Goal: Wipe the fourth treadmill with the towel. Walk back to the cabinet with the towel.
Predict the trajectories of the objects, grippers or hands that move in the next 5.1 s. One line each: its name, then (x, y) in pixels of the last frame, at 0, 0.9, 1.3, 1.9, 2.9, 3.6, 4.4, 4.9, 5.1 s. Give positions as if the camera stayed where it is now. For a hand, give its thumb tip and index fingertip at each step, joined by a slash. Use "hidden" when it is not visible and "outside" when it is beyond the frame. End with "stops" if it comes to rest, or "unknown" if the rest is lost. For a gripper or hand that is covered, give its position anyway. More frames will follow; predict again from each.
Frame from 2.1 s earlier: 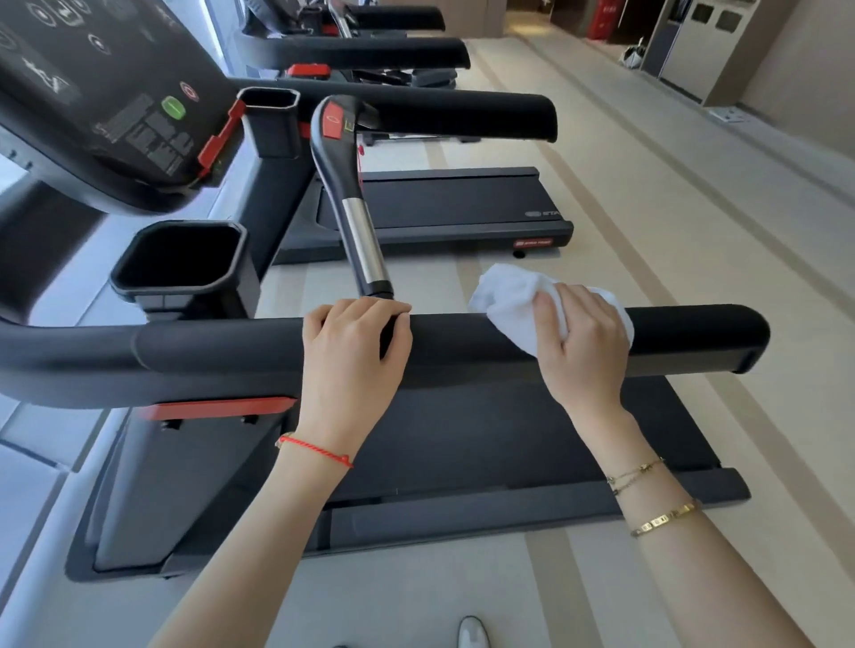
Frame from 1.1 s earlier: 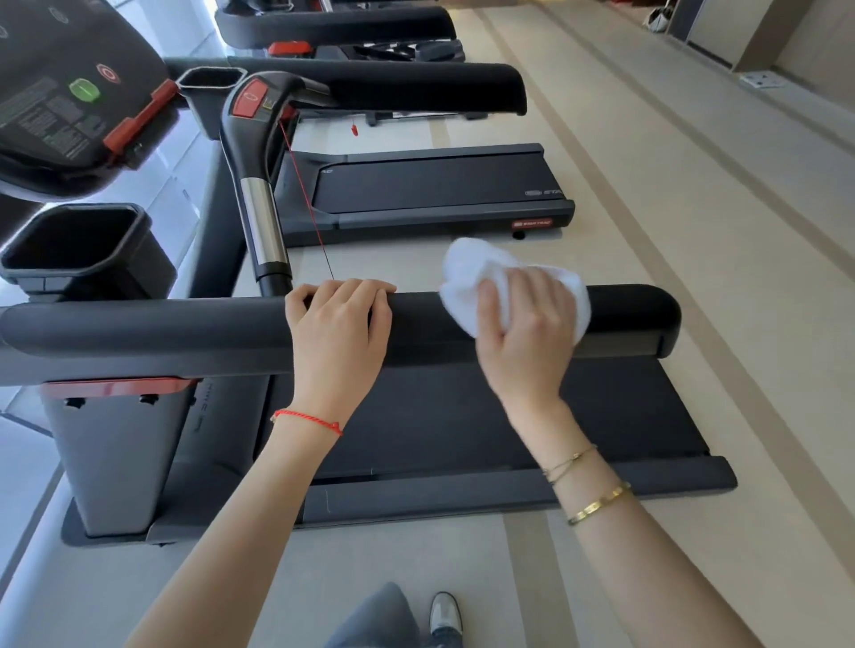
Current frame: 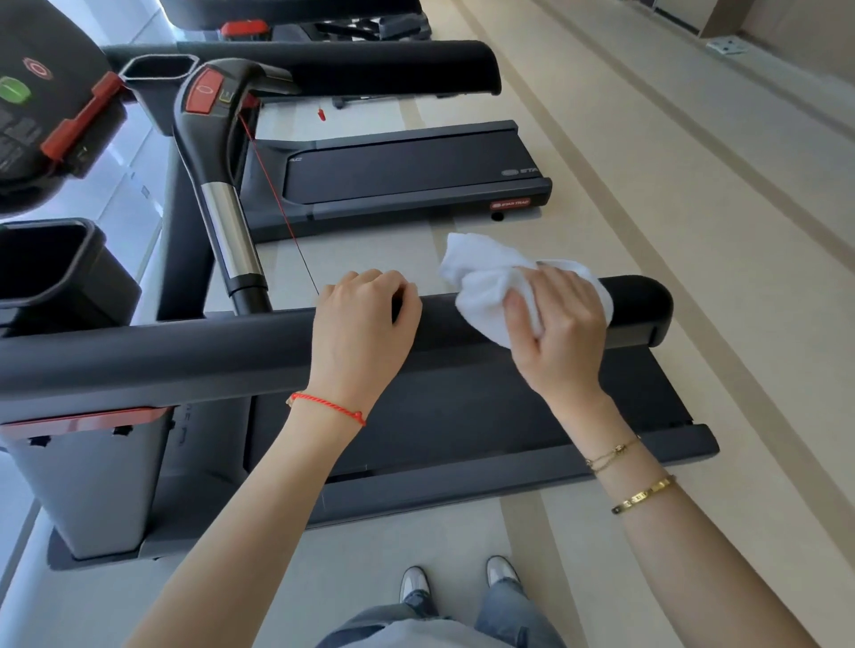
white towel: (514, 290) (529, 285) (558, 271) (374, 293) (558, 285) outside outside outside outside
left hand: (402, 281)/(397, 308) (443, 282)/(444, 305) (396, 294)/(394, 306) (310, 307)/(319, 316) (463, 312)/(477, 303) (789, 448)/(800, 442) outside outside outside
right hand: (519, 281)/(523, 281) (525, 262)/(546, 289) (556, 248)/(571, 281) (358, 276)/(391, 298) (545, 309)/(558, 281) outside outside outside outside

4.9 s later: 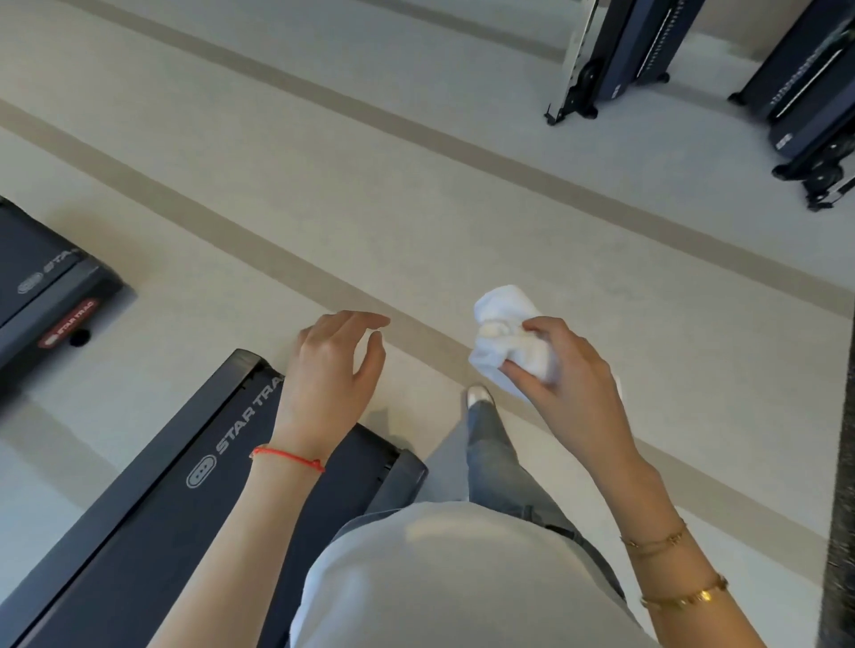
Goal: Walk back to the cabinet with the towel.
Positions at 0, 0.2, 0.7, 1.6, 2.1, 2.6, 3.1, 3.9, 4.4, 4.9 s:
white towel: (513, 342) (521, 237) (462, 70) outside outside outside outside outside outside outside
left hand: (368, 339)/(381, 326) (399, 241)/(407, 236) (373, 97)/(379, 91) outside outside outside outside outside outside outside
right hand: (506, 362)/(526, 332) (513, 253)/(529, 230) (461, 78)/(466, 67) outside outside outside outside outside outside outside

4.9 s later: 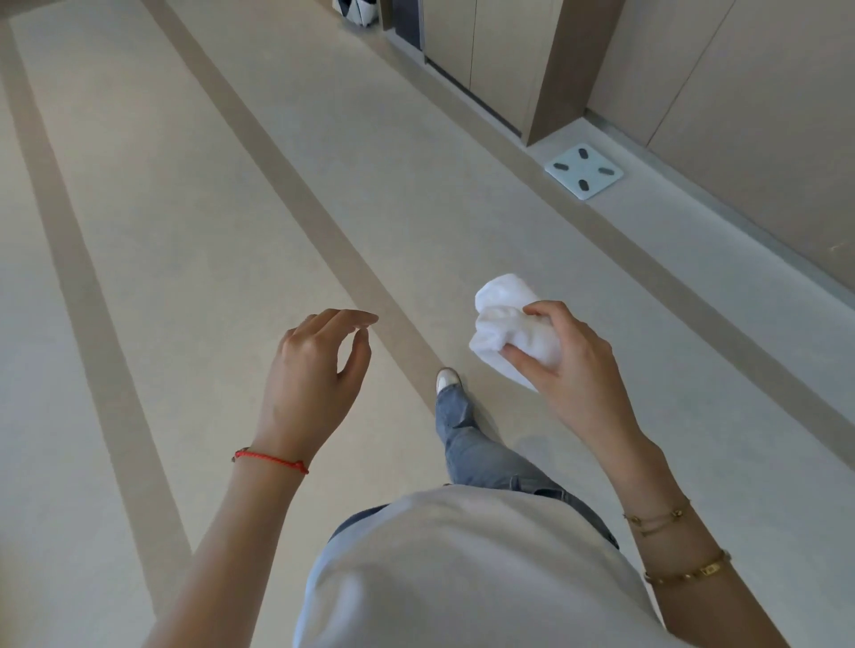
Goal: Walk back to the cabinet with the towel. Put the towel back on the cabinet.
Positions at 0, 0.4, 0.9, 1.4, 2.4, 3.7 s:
white towel: (514, 330) (476, 96) outside outside outside outside
left hand: (354, 335)/(370, 324) (357, 89)/(367, 85) outside outside outside outside
right hand: (501, 345)/(525, 316) (466, 103)/(485, 90) outside outside outside outside

